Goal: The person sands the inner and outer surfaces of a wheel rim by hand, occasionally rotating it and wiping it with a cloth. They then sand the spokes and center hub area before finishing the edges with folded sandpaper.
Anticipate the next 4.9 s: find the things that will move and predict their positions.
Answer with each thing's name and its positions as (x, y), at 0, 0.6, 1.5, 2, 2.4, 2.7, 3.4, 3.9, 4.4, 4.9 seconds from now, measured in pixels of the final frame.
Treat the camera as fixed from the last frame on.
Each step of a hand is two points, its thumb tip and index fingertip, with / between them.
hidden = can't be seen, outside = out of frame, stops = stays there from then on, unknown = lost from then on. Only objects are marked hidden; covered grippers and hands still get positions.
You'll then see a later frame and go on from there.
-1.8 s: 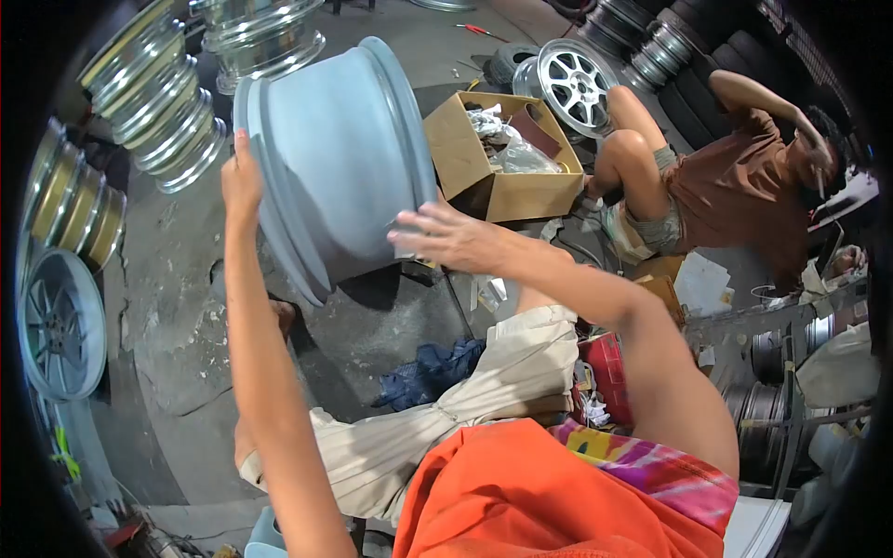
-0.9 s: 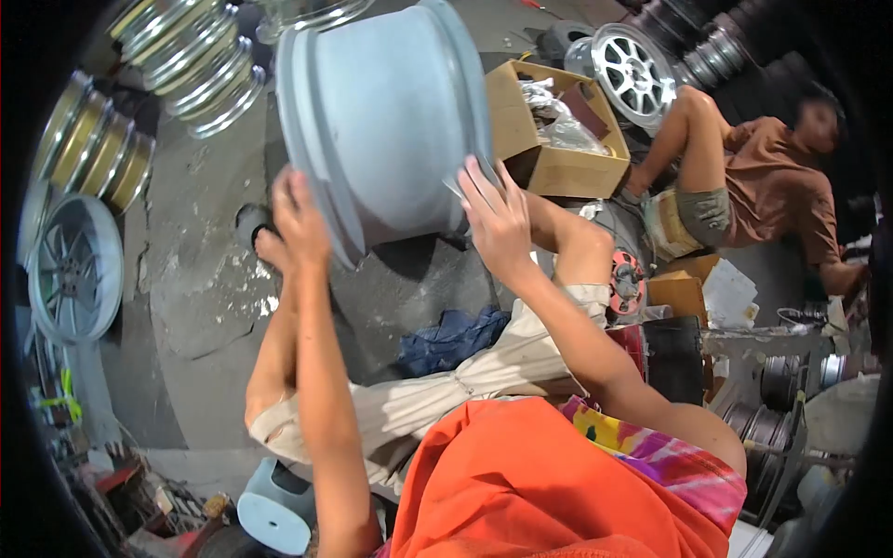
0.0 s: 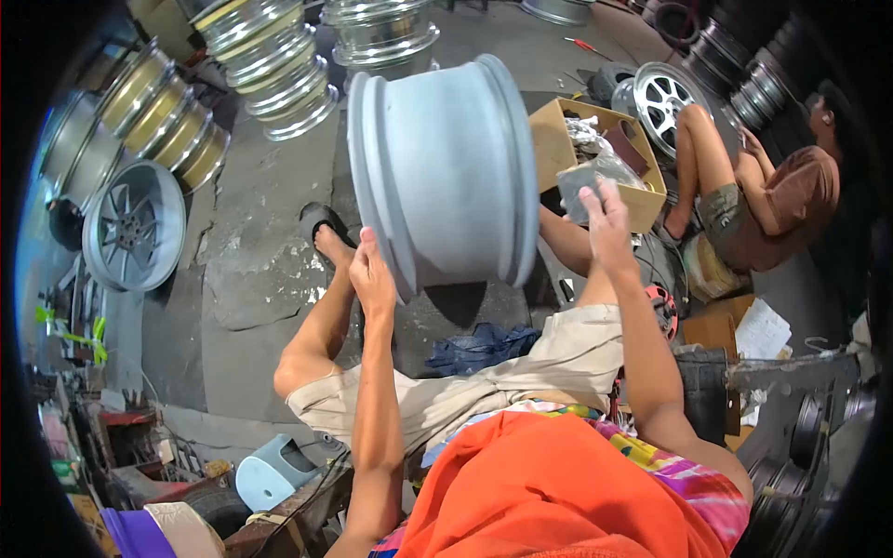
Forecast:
grey primed wheel rim: (444, 174) (435, 154) (435, 138) (432, 149) (435, 148) (438, 157) (443, 146) (440, 145) (436, 137) (437, 138)
worn grey sandpaper piece: (578, 190) (384, 77) (408, 184) (421, 58) (480, 163) (479, 123) (477, 46) (476, 47) (465, 40) (460, 39)
left hand: (364, 232)/(384, 243) (347, 108)/(363, 140) (362, 88)/(365, 121) (357, 100)/(363, 131) (361, 113)/(368, 144) (358, 129)/(364, 147) (589, 388)/(593, 395) (347, 223)/(339, 225) (343, 225)/(336, 232) (339, 220)/(335, 228)
right hand: (582, 190)/(576, 179) (379, 83)/(387, 79) (425, 210)/(414, 191) (417, 71)/(425, 67) (497, 190)/(478, 164) (460, 62)/(469, 64) (465, 66)/(470, 65) (464, 66)/(467, 64) (457, 52)/(460, 54) (455, 47)/(455, 47)

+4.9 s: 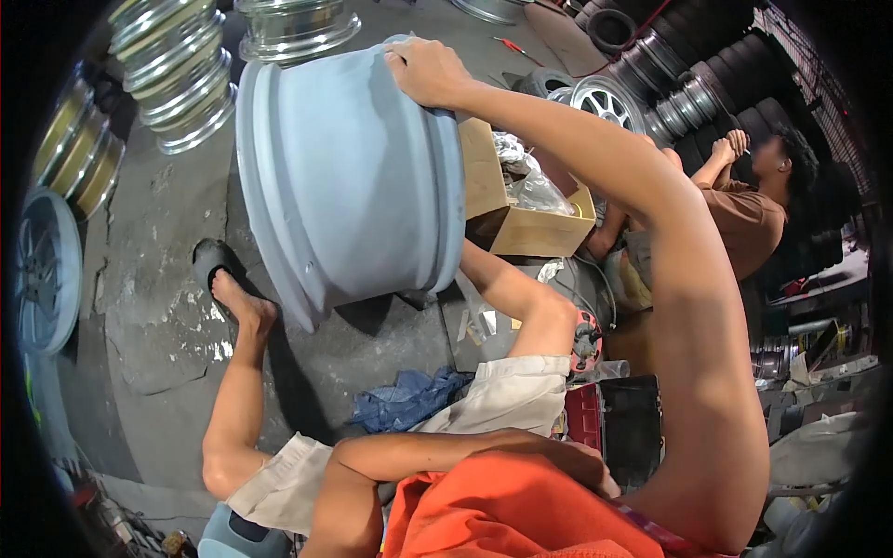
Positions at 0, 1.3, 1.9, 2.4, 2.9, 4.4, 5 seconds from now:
grey primed wheel rim: (352, 179) (362, 236) (317, 202) (328, 193) (333, 188) stops
worn grey sandpaper piece: (398, 43) hidden (422, 351) stops
dark folded sandpaper with yellow backing: hidden hidden (418, 279) (480, 246) (483, 243) (442, 235) (442, 240)
left hand: (236, 266)/(232, 274) (249, 150)/(230, 136) (245, 90)/(224, 90) (248, 78)/(231, 76) (248, 78)/(229, 76) (249, 78)/(239, 89) (257, 76)/(243, 83)
right hand: (390, 56)/(388, 54) (423, 349)/(429, 348) (427, 290)/(428, 284) (479, 257)/(487, 254) (475, 241)/(475, 237) (427, 226)/(459, 246) (419, 243)/(438, 242)

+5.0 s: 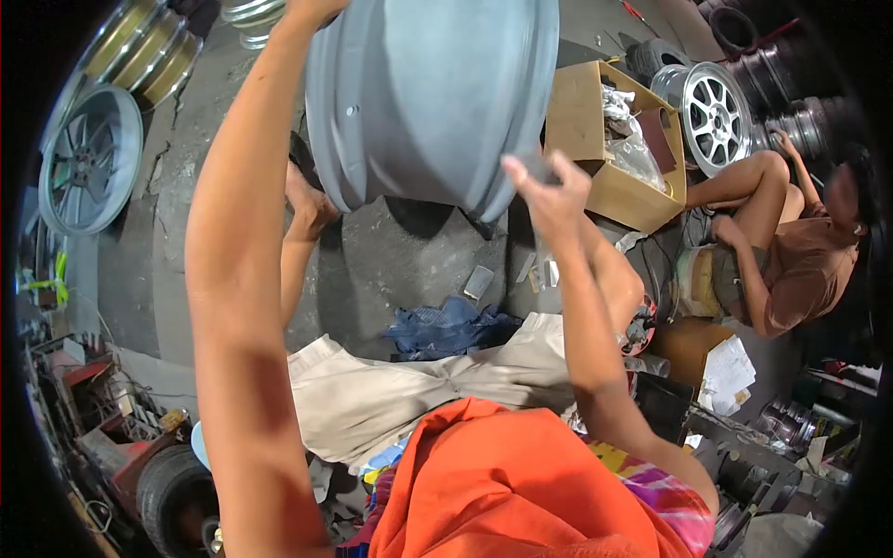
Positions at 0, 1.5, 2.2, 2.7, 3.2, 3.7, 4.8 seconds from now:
grey primed wheel rim: (430, 95) (434, 93) (427, 122) (430, 111) (427, 112) (431, 92) (436, 92)
dark folded sandpaper with yellow backing: (533, 169) (556, 139) (572, 34) (564, 14) outside (503, 225) (505, 235)
left hand: outside outside (301, 76)/(291, 54) (314, 34)/(304, 24) (312, 25)/(303, 18) (299, 33)/(294, 34) (350, 210)/(363, 219)
right hand: (507, 164)/(528, 170) (529, 126)/(562, 148) (552, 34)/(548, 45) (554, 9)/(540, 24) outside (484, 226)/(507, 220) (498, 238)/(511, 225)

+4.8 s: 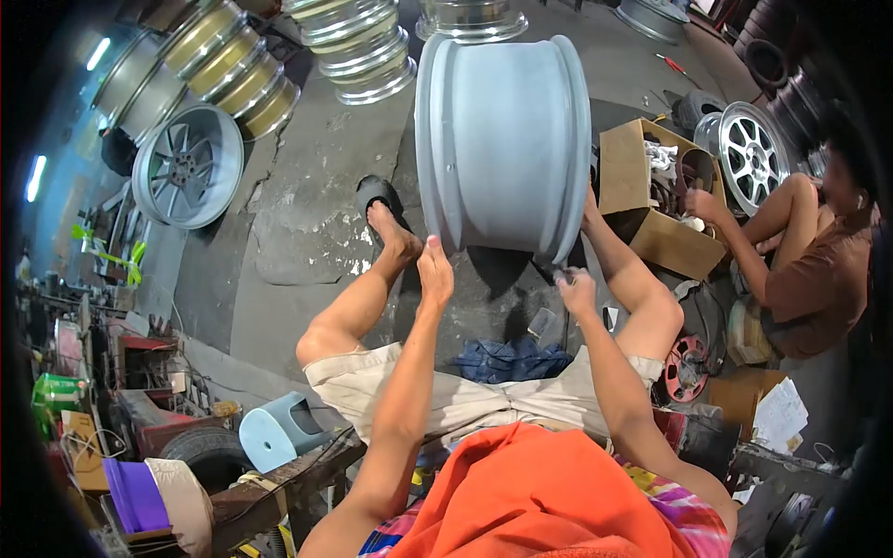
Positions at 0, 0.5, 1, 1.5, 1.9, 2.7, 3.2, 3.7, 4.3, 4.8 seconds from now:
grey primed wheel rim: (502, 146) (517, 165) (522, 170) (506, 157) (509, 164) (509, 164) (509, 164) (518, 168) (523, 154) (526, 164)
dark folded sandpaper with yellow backing: (564, 276) (538, 210) (412, 75) (434, 206) (497, 248) (471, 255) (480, 255) (421, 179) (427, 186) (415, 95)
left hand: (435, 235)/(444, 249) (441, 239)/(466, 264) (452, 280)/(479, 286) (406, 228)/(464, 214) (427, 256)/(439, 248) (455, 259)/(485, 273) (455, 262)/(461, 270) (423, 146)/(429, 143) (441, 109)/(422, 91) (462, 127)/(463, 127)
right hand: (557, 278)/(569, 267) (547, 239)/(547, 215) (405, 77)/(414, 78) (450, 242)/(440, 213) (526, 246)/(518, 260) (484, 254)/(476, 265) (497, 247)/(479, 268) (440, 202)/(431, 174) (446, 211)/(434, 185) (412, 105)/(415, 93)

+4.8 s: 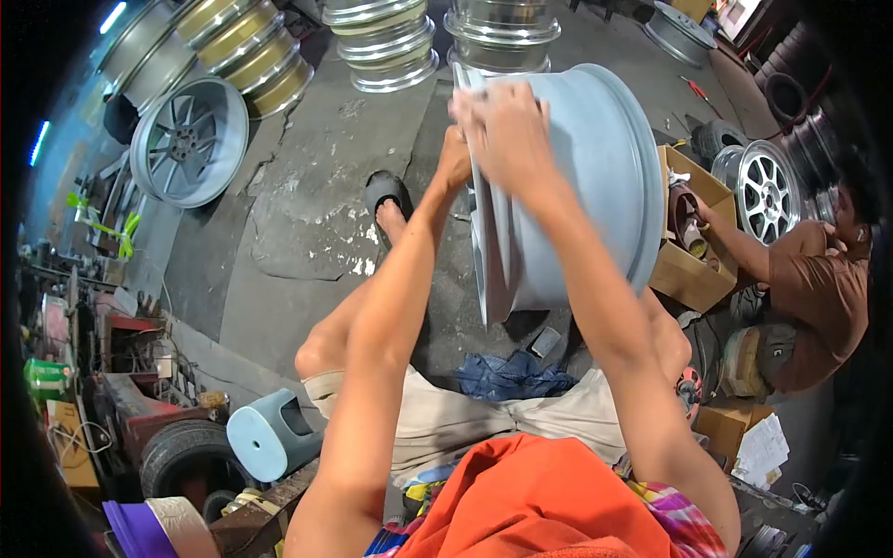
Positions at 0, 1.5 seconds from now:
grey primed wheel rim: (561, 188) (568, 221)
left hand: (500, 140)/(500, 139) (505, 196)/(505, 206)

